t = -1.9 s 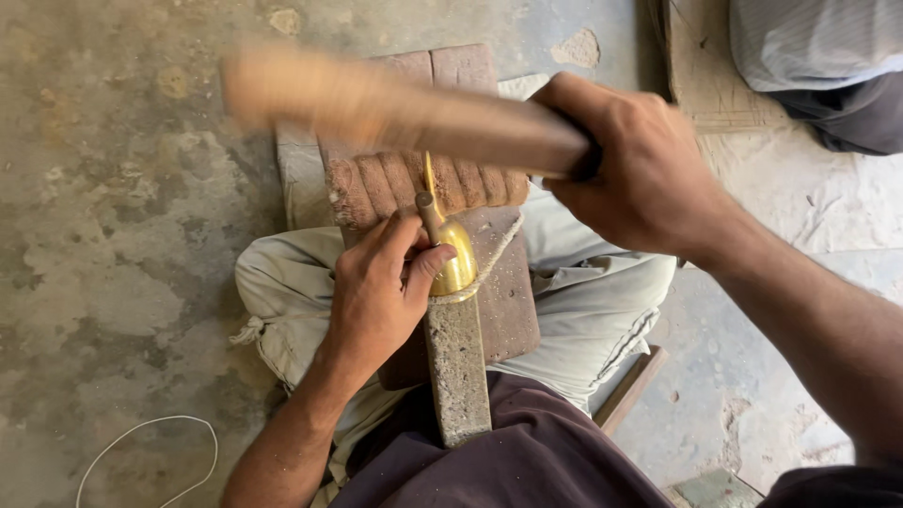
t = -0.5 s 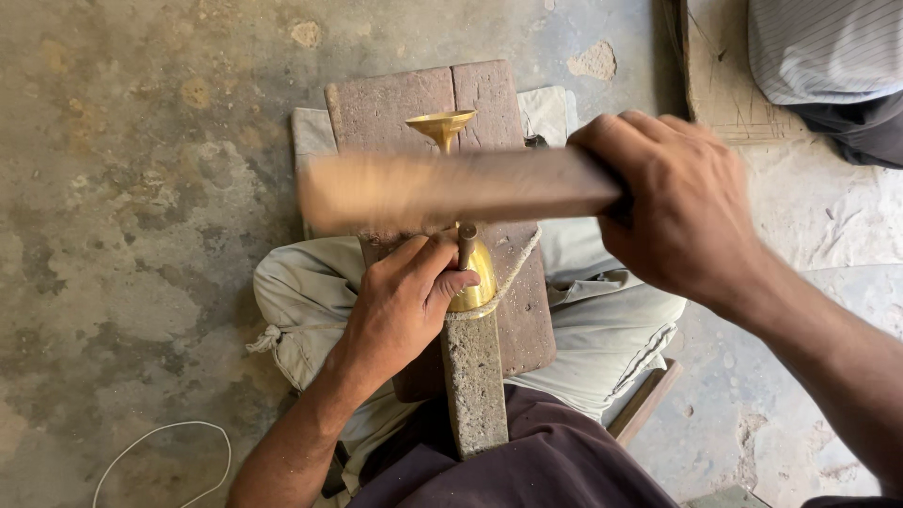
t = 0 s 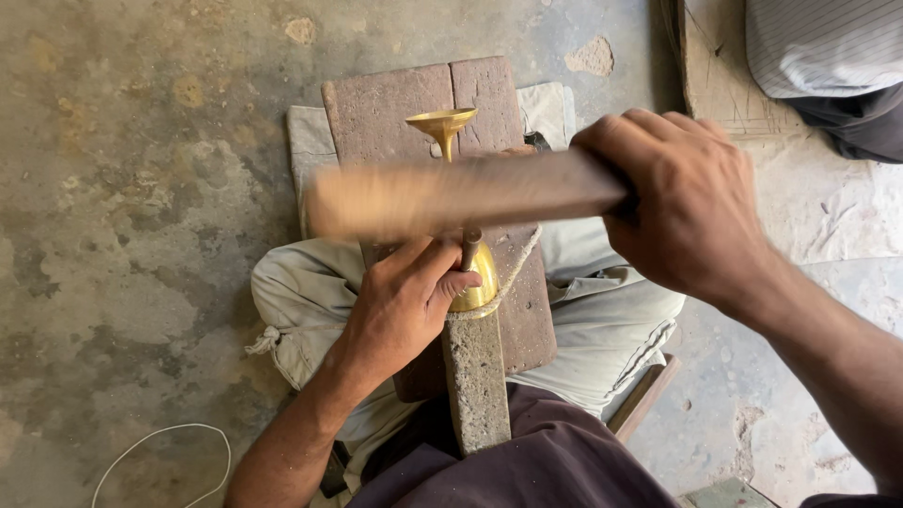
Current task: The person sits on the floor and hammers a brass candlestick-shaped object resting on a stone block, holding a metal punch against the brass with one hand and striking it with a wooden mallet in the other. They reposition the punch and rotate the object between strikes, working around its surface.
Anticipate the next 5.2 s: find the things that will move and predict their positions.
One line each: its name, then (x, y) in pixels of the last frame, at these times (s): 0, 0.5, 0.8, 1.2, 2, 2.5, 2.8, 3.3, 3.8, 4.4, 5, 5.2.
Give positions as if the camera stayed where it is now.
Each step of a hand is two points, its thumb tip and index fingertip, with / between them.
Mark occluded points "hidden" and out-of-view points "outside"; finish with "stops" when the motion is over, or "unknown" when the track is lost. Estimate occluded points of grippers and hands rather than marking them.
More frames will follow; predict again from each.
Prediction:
wooden mallet stick: (473, 193) (485, 200) (579, 104) (494, 219) (502, 203) (503, 211) (520, 165) (516, 172) (436, 201) (556, 246) (593, 263) (681, 206)
metal punch: (470, 250) (471, 256) (474, 250) (473, 265) (479, 259) (479, 260) (483, 250) (481, 249) (381, 246) (363, 278) (433, 226) (478, 223)
brass goblet: (477, 261) (477, 261) (477, 261) (477, 261) (477, 261) (477, 261) (477, 261) (477, 261) (451, 249) (470, 250) stops
left hand: (479, 283)/(461, 261) (480, 284)/(466, 253) (480, 285)/(475, 243) (483, 284)/(473, 252) (475, 282)/(478, 250) (473, 280)/(482, 247) (472, 283)/(480, 246) (471, 282)/(475, 249) (420, 266)/(403, 246) (402, 290)/(384, 274) (462, 259)/(454, 231) (489, 264)/(486, 220)
right hand: (587, 201)/(586, 165) (592, 208)/(591, 173) (587, 216)/(591, 174) (596, 207)/(592, 185) (603, 216)/(604, 187) (602, 218)/(610, 188) (610, 205)/(616, 179) (629, 214)/(627, 188) (469, 287)/(502, 246) (580, 290)/(608, 249) (645, 306)/(658, 261) (644, 288)/(675, 252)

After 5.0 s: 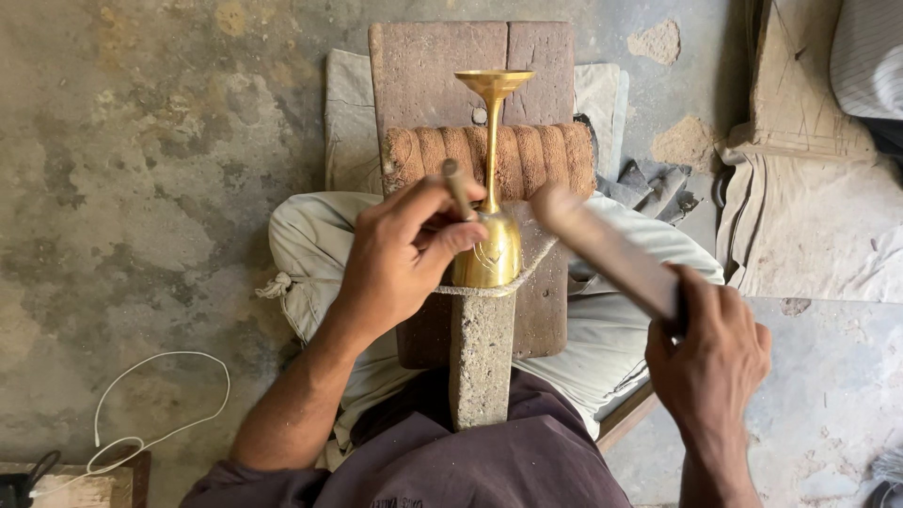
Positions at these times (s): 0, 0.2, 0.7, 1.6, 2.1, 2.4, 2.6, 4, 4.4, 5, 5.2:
wooden mallet stick: (617, 260) (724, 214) (811, 103) (627, 175) (636, 164) (618, 199) (621, 205) (745, 122) (708, 151) (739, 132) (805, 124)
metal punch: (460, 193) (507, 198) (512, 206) (497, 217) (493, 210) (492, 219) (495, 222) (536, 191) stops
left hand: (485, 232)/(481, 202) (511, 241)/(517, 196) (510, 245)/(495, 223) (503, 249)/(482, 223) (497, 250)/(490, 217) (498, 251)/(484, 224) (498, 250)/(487, 222) (529, 235)/(523, 196) stops
right hand: (661, 312)/(685, 268) (666, 293)/(706, 261) (729, 194)/(768, 122) (739, 205)/(744, 123) (720, 215)/(756, 132) (727, 239)/(734, 160) (736, 239)/(736, 162) (734, 225)/(758, 150) (741, 229)/(769, 149) (740, 235)/(773, 157) (731, 244)/(755, 165)

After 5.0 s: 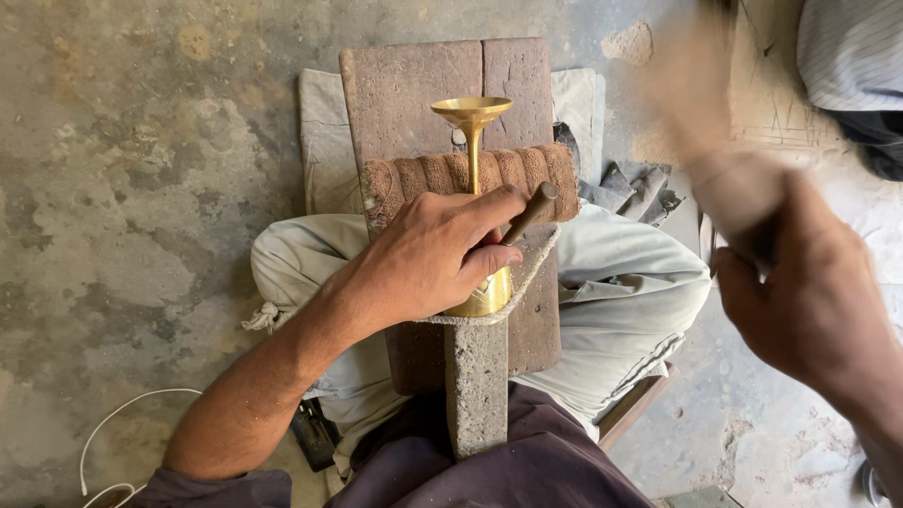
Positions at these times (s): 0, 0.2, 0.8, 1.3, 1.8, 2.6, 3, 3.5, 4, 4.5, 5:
wooden mallet stick: (720, 141) (784, 132) (687, 198) (700, 206) (631, 190) (788, 107) (620, 182) (731, 153) (659, 175) (657, 155) (704, 102)
metal punch: (528, 216) (527, 217) (529, 223) (522, 228) (500, 223) (499, 225) (496, 228) (532, 206) (545, 213) (531, 207) (524, 207)
left hand: (519, 260)/(515, 222) (517, 259)/(513, 224) (516, 265)/(512, 228) (511, 270)/(512, 231) (501, 267)/(481, 243) (498, 265)/(482, 242) (496, 265)/(487, 239) (528, 248)/(517, 220) (537, 252)/(539, 209) (532, 248)/(518, 213) (527, 249)/(516, 214)
right hand: (727, 243)/(754, 166) (719, 252)/(737, 174) (725, 265)/(766, 196) (745, 274)/(757, 197) (725, 231)/(743, 155) (697, 203)/(738, 124) (709, 200)/(714, 139) (747, 215)/(764, 152) (742, 199)/(752, 147) (753, 173)/(744, 117) (725, 163)/(741, 112)

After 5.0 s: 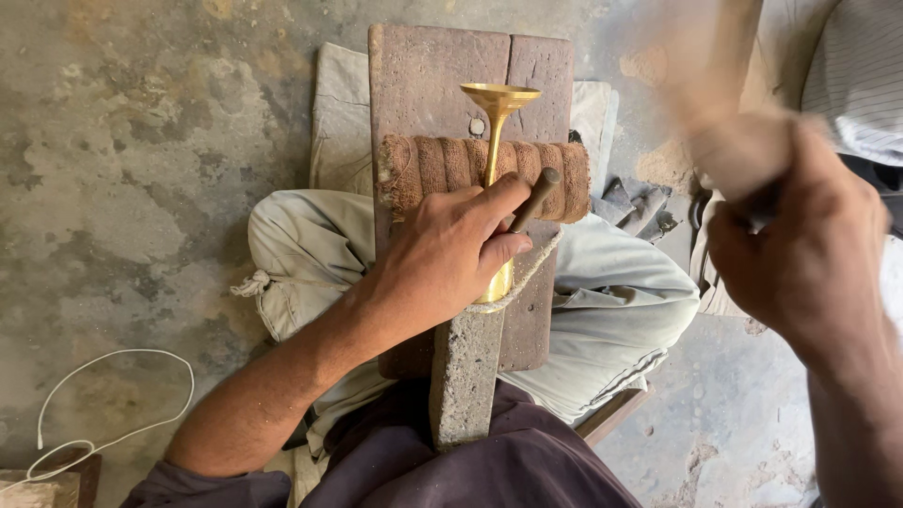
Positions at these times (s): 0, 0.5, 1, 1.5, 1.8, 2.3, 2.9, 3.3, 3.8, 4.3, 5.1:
wooden mallet stick: (720, 120) (812, 109) (776, 96) (650, 165) (696, 139) (650, 165) (813, 111) (810, 113) (787, 117) (757, 98) (543, 177)
metal punch: (532, 202) (527, 201) (522, 205) (520, 210) (514, 205) (511, 212) (533, 211) (539, 214) (546, 214) (541, 215) (466, 245)
left hand: (530, 244)/(524, 207) (526, 244)/(507, 218) (526, 249)/(505, 222) (524, 246)/(503, 221) (523, 249)/(499, 226) (520, 249)/(493, 230) (525, 255)/(515, 220) (530, 255)/(522, 225) (534, 255)/(538, 219) (524, 248)/(524, 226) (494, 260)/(475, 255)
right hand: (732, 182)/(754, 133) (747, 188)/(784, 123) (742, 170)/(760, 134) (750, 175)/(766, 133) (734, 178)/(758, 115) (730, 171)/(743, 126) (724, 204)/(760, 160) (721, 204)/(755, 163) (705, 192)/(720, 162) (711, 190)/(706, 151) (676, 132)/(646, 97)

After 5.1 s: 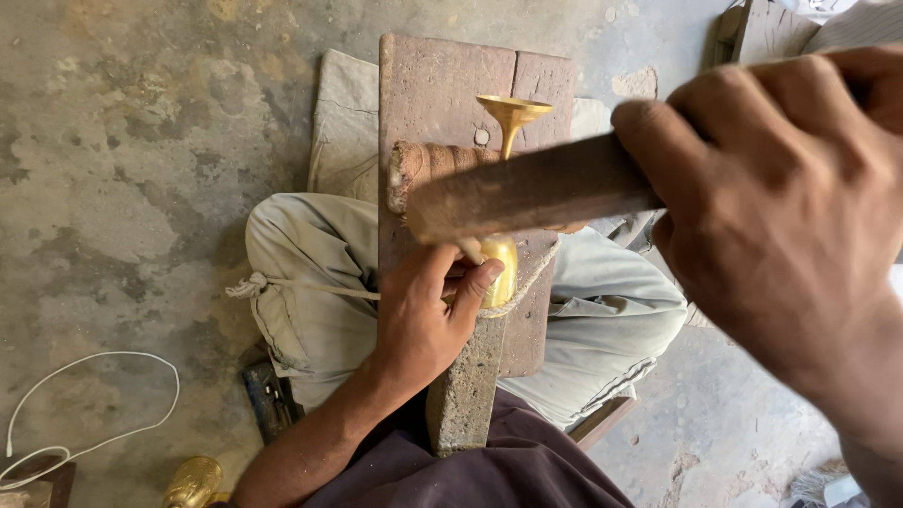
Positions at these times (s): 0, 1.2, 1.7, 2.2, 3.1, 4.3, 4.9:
wooden mallet stick: (550, 186) (741, 235) (782, 168) (716, 196) (506, 167) (457, 151) (522, 168)
metal punch: (470, 251) (511, 216) (535, 241) (460, 199) (461, 250) (455, 248) (456, 257)
left hand: (498, 267)/(478, 261) (518, 255)/(508, 233) (520, 274)/(531, 236) (494, 239)/(478, 225) (489, 263)/(468, 257) stops
right hand: (678, 148)/(652, 114) (763, 257)/(787, 214) (725, 255)/(743, 223) (750, 243)/(774, 188) (630, 101)/(605, 63) (640, 120)/(583, 70) (628, 111)/(589, 73)

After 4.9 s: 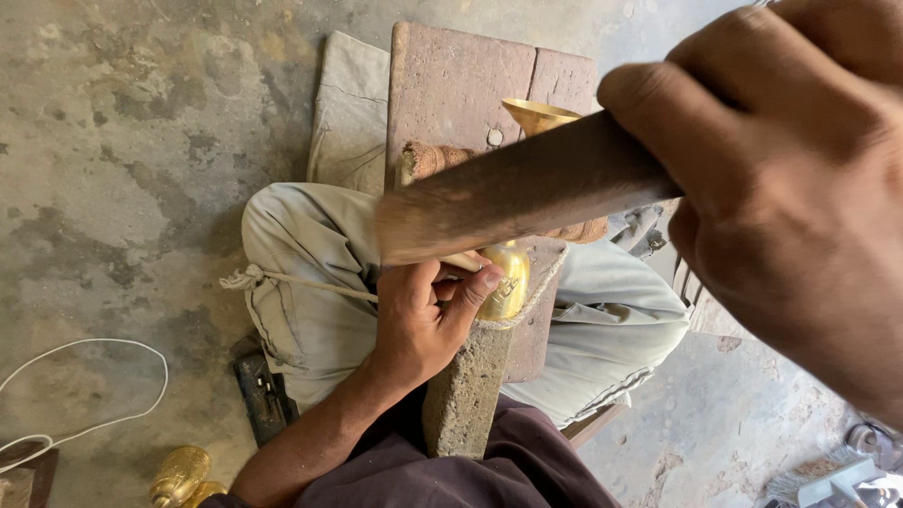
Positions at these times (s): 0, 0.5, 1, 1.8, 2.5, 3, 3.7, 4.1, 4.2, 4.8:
wooden mallet stick: (543, 181) (558, 176) (520, 174) (545, 182) (671, 305) (670, 252) (710, 102) (611, 147) (663, 93) (612, 149)
metal punch: (463, 262) (469, 256) (466, 257) (470, 258) (370, 229) (470, 195) (506, 204) (493, 207) (494, 206) (509, 217)
brass goblet: (509, 251) (509, 251) (509, 251) (509, 251) (507, 243) (518, 273) stops
left hand: (497, 274)/(480, 266) (500, 274)/(479, 265) (499, 272)/(479, 268) (497, 273)/(480, 263) (408, 246)/(390, 227) (494, 227)/(485, 189) (519, 246)/(506, 214) (515, 244)/(503, 213) (519, 244)/(503, 213) (523, 251)/(508, 214)
right hand: (661, 128)/(625, 87) (679, 133)/(646, 95) (666, 111)/(624, 54) (681, 140)/(645, 95) (681, 279)/(675, 263) (718, 306)/(737, 263) (738, 166)/(738, 89) (723, 172)/(710, 118) (725, 171)/(709, 117) (711, 149)/(697, 100)

